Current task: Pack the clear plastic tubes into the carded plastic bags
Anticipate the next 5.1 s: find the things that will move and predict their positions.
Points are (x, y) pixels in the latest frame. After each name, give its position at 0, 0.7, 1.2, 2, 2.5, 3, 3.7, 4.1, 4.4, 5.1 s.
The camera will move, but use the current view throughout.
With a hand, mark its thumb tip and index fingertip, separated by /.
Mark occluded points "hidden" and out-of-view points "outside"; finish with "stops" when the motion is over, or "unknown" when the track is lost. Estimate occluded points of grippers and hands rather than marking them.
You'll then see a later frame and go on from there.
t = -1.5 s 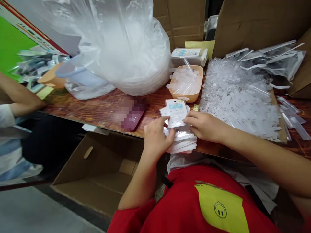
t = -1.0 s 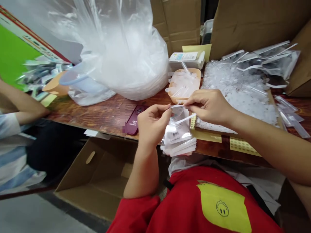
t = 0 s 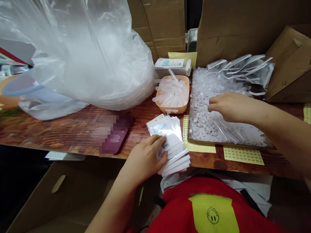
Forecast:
carded clear plastic bag: (168, 137) (166, 136) (164, 136) (164, 138) (165, 139) (169, 147) (170, 145) (173, 152) (236, 49) hidden
bunch of clear plastic tubes: hidden hidden hidden (182, 90) (172, 162) (171, 159) (173, 153) (178, 167) (236, 53) hidden
left hand: (164, 150)/(166, 137) (162, 144)/(167, 135) (158, 145)/(162, 138) (161, 148)/(155, 139) (163, 145)/(143, 135) (166, 147)/(143, 129) (167, 148)/(146, 132) (172, 163)/(151, 153) (167, 153)/(167, 144) (162, 152)/(170, 139)
right hand: (220, 110)/(209, 114) (174, 95)/(173, 100) (179, 100)/(172, 100) (178, 98)/(179, 90) (179, 174)/(175, 172) (176, 164)/(174, 165) (174, 161)/(167, 130) (178, 148)/(174, 151) (234, 48)/(234, 46) (227, 112)/(223, 110)

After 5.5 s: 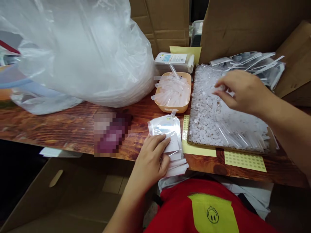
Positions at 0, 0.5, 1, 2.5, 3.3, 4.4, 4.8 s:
carded clear plastic bag: (166, 139) (166, 139) (166, 140) (170, 144) (173, 144) hidden hidden
bunch of clear plastic tubes: (218, 89) hidden hidden (173, 157) (174, 156) hidden hidden
left hand: (163, 152)/(171, 140) (165, 154)/(170, 141) (162, 153)/(167, 141) (164, 152)/(148, 136) (169, 153)/(151, 134) (164, 154)/(168, 140) (162, 154)/(171, 143)
right hand: (214, 91)/(215, 88) (176, 85)/(175, 88) (180, 94)/(174, 90) (177, 169)/(168, 142) (172, 160)/(166, 138) (182, 105)/(177, 107) (172, 125)/(173, 126)

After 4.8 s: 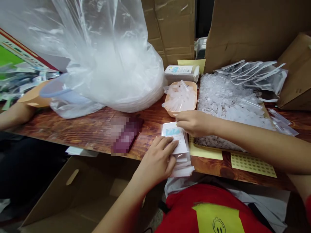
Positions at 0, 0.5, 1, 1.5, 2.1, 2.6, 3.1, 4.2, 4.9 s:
carded clear plastic bag: (176, 142) (171, 142) (171, 138) (176, 146) (176, 138) (175, 139) (177, 146) hidden hidden
bunch of clear plastic tubes: hidden hidden (188, 124) (180, 152) (178, 144) (178, 143) (178, 154) hidden hidden
clear plastic tube: hidden hidden hidden hidden hidden (229, 160) (182, 153) hidden hidden
left hand: (170, 153)/(178, 143) (166, 151)/(170, 139) (162, 142)/(155, 131) (170, 146)/(151, 132) (171, 141)/(153, 130) (170, 141)/(152, 132) (174, 146)/(157, 135) (174, 156)/(176, 142) (174, 156)/(174, 140)
right hand: (179, 128)/(180, 129) (186, 125)/(179, 122) (188, 130)/(190, 124) (183, 155)/(183, 139) (230, 145)/(236, 142) (228, 161)/(230, 155) (182, 156)/(179, 132) (255, 52)/(270, 42) (301, 134)/(303, 131)

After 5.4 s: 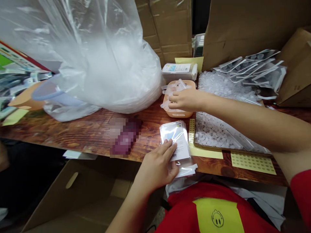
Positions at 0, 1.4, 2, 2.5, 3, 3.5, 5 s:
carded clear plastic bag: (176, 146) (175, 148) (178, 151) (179, 142) (264, 36) hidden hidden
bunch of clear plastic tubes: hidden (178, 162) (182, 156) (182, 152) (264, 40) hidden hidden
left hand: (172, 161)/(177, 145) (174, 149)/(160, 135) (171, 150)/(153, 134) (175, 151)/(156, 136) (171, 156)/(171, 145) (171, 155)/(172, 137) (167, 159)/(174, 148)
right hand: (177, 104)/(174, 106) (182, 164)/(173, 161) (185, 176)/(172, 136) (176, 149)/(172, 139) (257, 30)/(264, 25) (291, 110)/(288, 109) (167, 106)/(167, 109)

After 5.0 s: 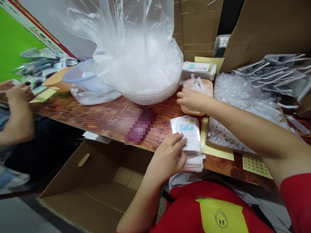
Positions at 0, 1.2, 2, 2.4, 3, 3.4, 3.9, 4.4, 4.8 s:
carded clear plastic bag: (188, 138) (197, 143) (278, 52) hidden hidden hidden hidden hidden hidden
bunch of clear plastic tubes: hidden hidden hidden hidden (309, 133) hidden hidden hidden (208, 153)
left hand: (181, 151)/(188, 141) (191, 147)/(179, 134) (187, 152)/(190, 143) (189, 148)/(187, 137) (184, 146)/(191, 138) (180, 141)/(189, 134) (181, 142)/(187, 135) (176, 137)/(179, 129) (181, 139)/(180, 129)
right hand: (184, 102)/(183, 104) (204, 162)/(199, 139) (285, 55)/(291, 48) (303, 53)/outside (304, 135)/(308, 132) (220, 94)/(217, 96) (191, 107)/(188, 106) unknown

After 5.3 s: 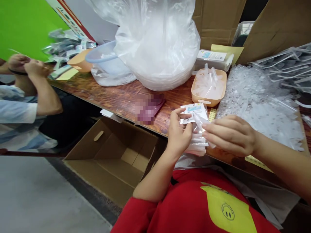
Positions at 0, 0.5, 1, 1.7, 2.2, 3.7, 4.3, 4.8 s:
carded clear plastic bag: (195, 120) (195, 122) (196, 122) (261, 61) (244, 78) (238, 77) stops
bunch of clear plastic tubes: (204, 128) (202, 141) (198, 128) hidden hidden hidden hidden hidden
left hand: (189, 125)/(184, 111) (189, 126)/(182, 109) (190, 123)/(179, 107) (196, 132)/(192, 115) (191, 135)/(191, 124) (187, 126)/(193, 120) (189, 124)/(187, 109) (193, 124)/(182, 106)
right hand: (214, 146)/(201, 139) (211, 152)/(201, 145) (206, 141)/(201, 109) (252, 79)/(258, 81) (245, 89)/(249, 79) (219, 94)/(218, 98) (208, 140)/(205, 139) (203, 129)/(197, 122)

